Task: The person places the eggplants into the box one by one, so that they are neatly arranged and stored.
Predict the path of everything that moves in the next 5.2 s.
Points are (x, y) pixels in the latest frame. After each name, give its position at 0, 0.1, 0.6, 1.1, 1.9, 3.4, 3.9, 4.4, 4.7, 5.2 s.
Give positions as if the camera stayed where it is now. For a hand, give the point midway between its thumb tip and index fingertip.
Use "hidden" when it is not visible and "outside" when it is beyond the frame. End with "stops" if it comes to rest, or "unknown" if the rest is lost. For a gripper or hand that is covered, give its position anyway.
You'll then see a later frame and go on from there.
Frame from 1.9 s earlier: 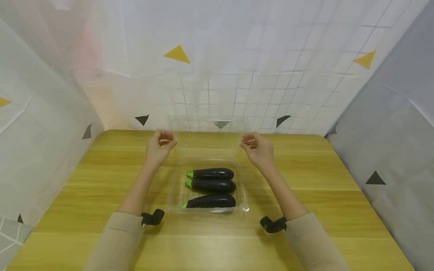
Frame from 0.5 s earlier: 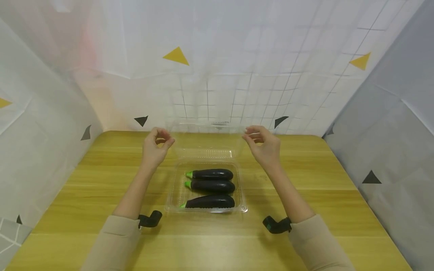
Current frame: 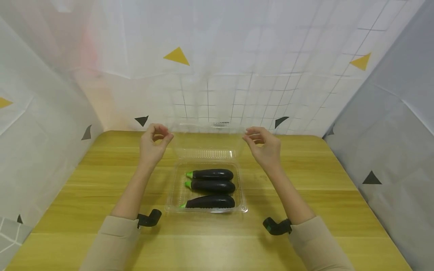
clear plastic clamshell box lid: (207, 139) (207, 139) (207, 141) (207, 143) (207, 148) (207, 171) (206, 177) (207, 179) stops
left hand: (174, 133) (173, 133) (173, 137) (172, 140) (169, 144) (168, 192) (170, 201) (171, 207) (173, 208) (175, 208)
right hand: (250, 135) (250, 135) (251, 135) (252, 139) (251, 147) (251, 187) (250, 197) (249, 203) stops

